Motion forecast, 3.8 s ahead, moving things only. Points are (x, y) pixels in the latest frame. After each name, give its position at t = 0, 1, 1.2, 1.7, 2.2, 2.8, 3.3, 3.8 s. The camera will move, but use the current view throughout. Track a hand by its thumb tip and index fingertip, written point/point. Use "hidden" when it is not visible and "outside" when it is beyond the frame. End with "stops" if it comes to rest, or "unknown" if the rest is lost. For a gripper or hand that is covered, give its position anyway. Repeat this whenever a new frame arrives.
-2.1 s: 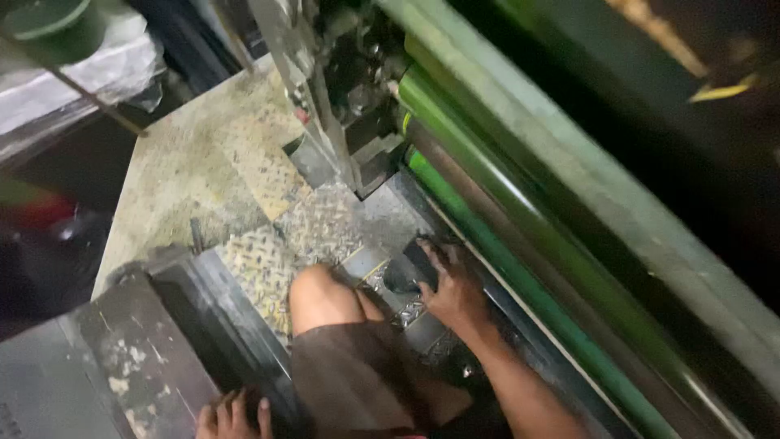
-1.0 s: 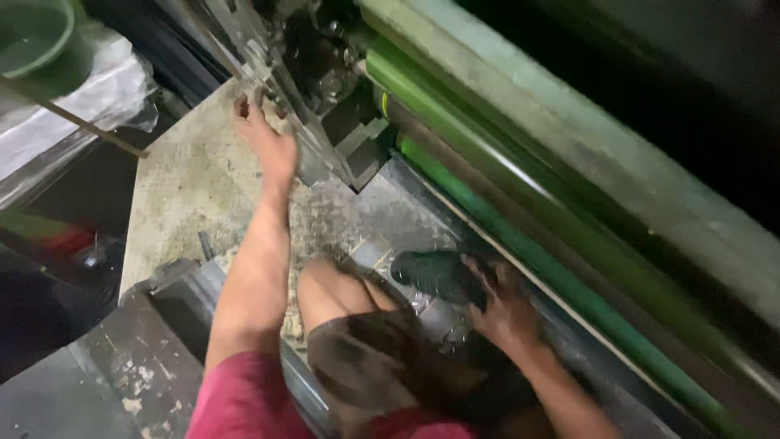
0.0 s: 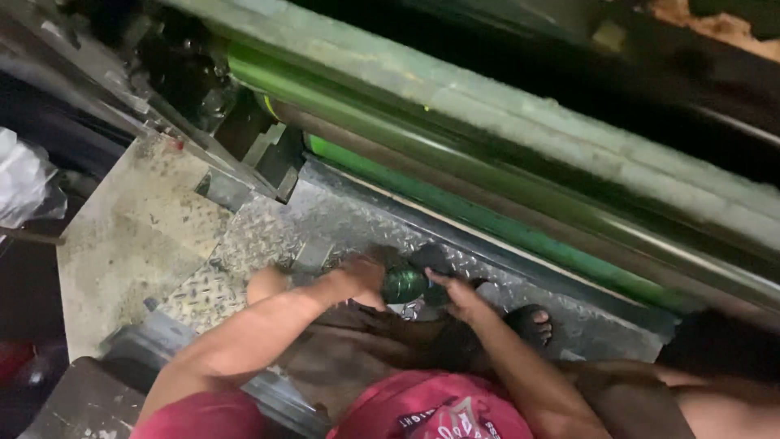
plastic bottle with blue cap: (388, 285) (394, 355) (387, 343) (381, 350) (381, 354) (381, 348) (389, 348) (389, 347)
black sponge: (431, 263) (440, 277) (432, 264) (445, 258) (424, 270) (438, 267) stops
left hand: (393, 303)/(365, 291) (416, 320)/(421, 340) (368, 344)/(407, 309) (403, 312)/(409, 328) (403, 308)/(414, 327) (397, 310)/(405, 325) (406, 309)/(410, 328) (403, 305)/(409, 325)
right hand: (419, 270)/(425, 266) (452, 271)/(439, 283) (436, 261)/(447, 268) (459, 255)/(446, 261) (423, 292)/(419, 281) (440, 264)/(435, 268) (437, 259)/(438, 275) (434, 258)/(441, 271)

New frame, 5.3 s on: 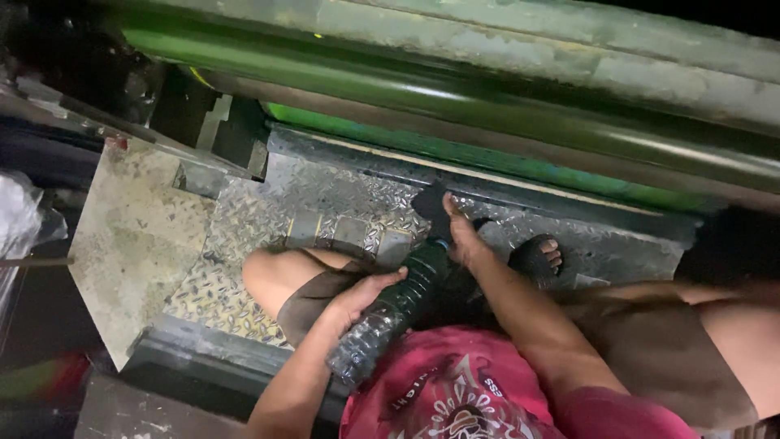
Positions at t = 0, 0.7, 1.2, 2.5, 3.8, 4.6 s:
plastic bottle with blue cap: (390, 312) (381, 303) (382, 299) (264, 245) (177, 236) (177, 236)
black sponge: (433, 207) (428, 205) (417, 199) (335, 158) (350, 147) (456, 146)
left hand: (411, 271)/(415, 292) (395, 260)/(402, 282) (403, 263)/(403, 272) (285, 249)/(272, 224) (99, 122)/(64, 157) (115, 140)/(54, 151)
right hand: (444, 194)/(430, 204) (433, 200)/(432, 201) (406, 180)/(418, 193) (330, 166)/(342, 137) (368, 167)/(347, 146) (446, 135)/(456, 126)

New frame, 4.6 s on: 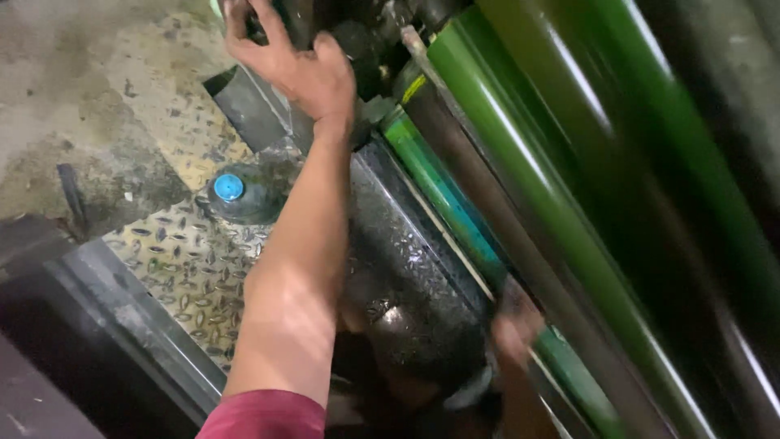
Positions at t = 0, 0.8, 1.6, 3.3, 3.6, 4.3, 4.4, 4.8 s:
black sponge: (503, 293) (442, 185) (463, 220) (409, 158) (413, 154) (415, 154) (416, 150) (423, 144)
left hand: (306, 41)/outside (317, 33)/outside (326, 43)/(277, 2) (308, 28)/(286, 11) (300, 22)/(279, 10) (299, 18)/(273, 7) (292, 20)/(273, 40) (286, 15)/(275, 29)
right hand: (510, 284)/(511, 275) (443, 209)/(443, 173) (463, 256)/(463, 216) (407, 189)/(417, 176) (409, 184)/(419, 166) (402, 186)/(422, 166) (403, 181)/(431, 161) (412, 172)/(420, 153)

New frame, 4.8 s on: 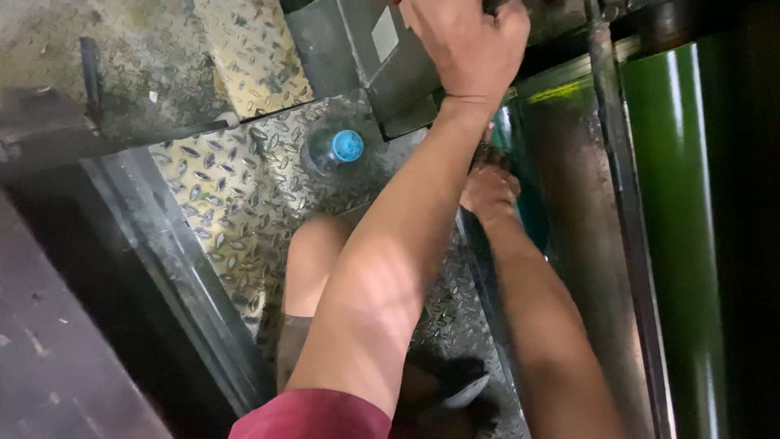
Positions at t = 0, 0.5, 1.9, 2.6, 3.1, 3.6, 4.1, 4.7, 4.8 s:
black sponge: (490, 159) (521, 241) (491, 164) (521, 299) (514, 269) (481, 184) (515, 409) (484, 169) (503, 261)
left hand: outside/(481, 11) outside (495, 12)/outside (484, 17)/outside (490, 26)/outside (498, 34)/outside (486, 37)/outside (495, 62)/outside (491, 52)/outside
right hand: (468, 184)/(481, 165) (512, 274)/(521, 241) (475, 185)/(495, 152) (523, 299)/(531, 308) (512, 275)/(523, 270) (468, 210)/(489, 193) (496, 386)/(502, 385) (481, 202)/(493, 158) (499, 279)/(509, 246)

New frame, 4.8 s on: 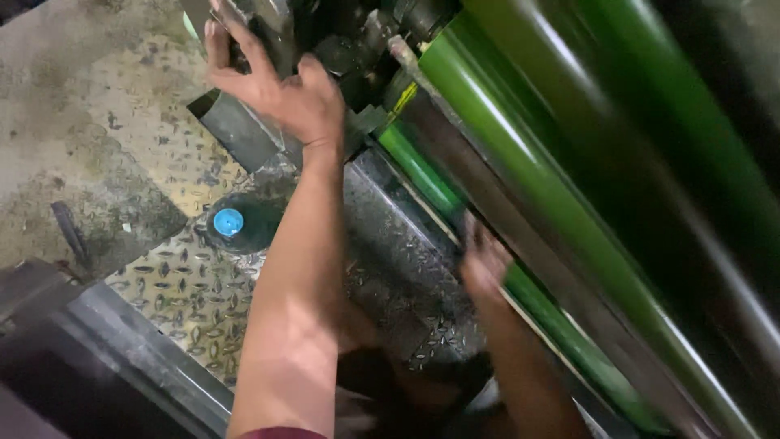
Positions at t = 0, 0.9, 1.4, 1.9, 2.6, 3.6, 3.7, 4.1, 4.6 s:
black sponge: (467, 227) (555, 338) (408, 163) (449, 213) (390, 130) (423, 190) (401, 152) (410, 163) (539, 312)
left hand: (286, 67)/(217, 15) (291, 58)/(228, 13) (285, 64)/(223, 8) (297, 67)/outside (292, 55)/outside (285, 59)/outside (288, 58)/outside (299, 51)/outside (287, 49)/outside
right hand: (472, 246)/(464, 211) (533, 333)/(543, 340) (414, 186)/(410, 149) (449, 233)/(442, 204) (397, 155)/(387, 119) (434, 208)/(428, 189) (402, 181)/(405, 148) (413, 191)/(407, 151) (531, 326)/(539, 295)

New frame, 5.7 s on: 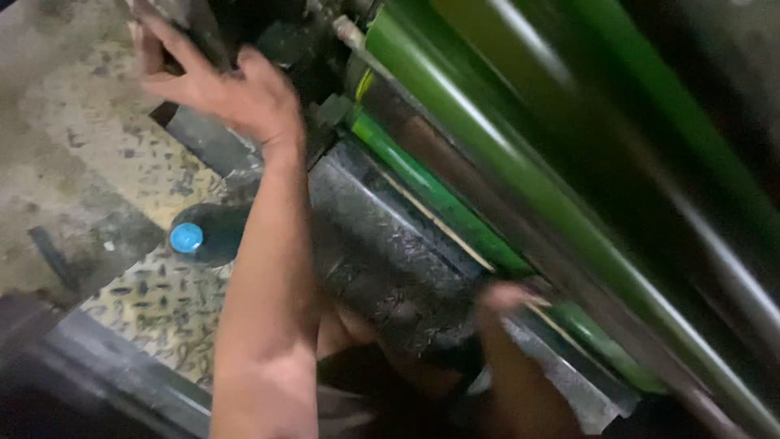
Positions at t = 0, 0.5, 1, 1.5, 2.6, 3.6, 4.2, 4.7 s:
black sponge: (518, 283) (511, 263) (442, 212) (471, 233) (358, 124) (462, 225) (437, 205) (445, 204)
left hand: (235, 68)/(138, 19) (259, 72)/(181, 40) (235, 56)/(208, 40) (209, 49)/(165, 26) (228, 76)/(102, 18) (233, 69)/(147, 18) (229, 64)/(147, 24) (230, 70)/(146, 28)
right hand: (490, 282)/(502, 285) (512, 282)/(519, 259) (444, 241)/(445, 210) (473, 261)/(466, 232) (369, 148)/(362, 118) (470, 252)/(456, 221) (454, 232)/(440, 200) (453, 226)/(440, 195)

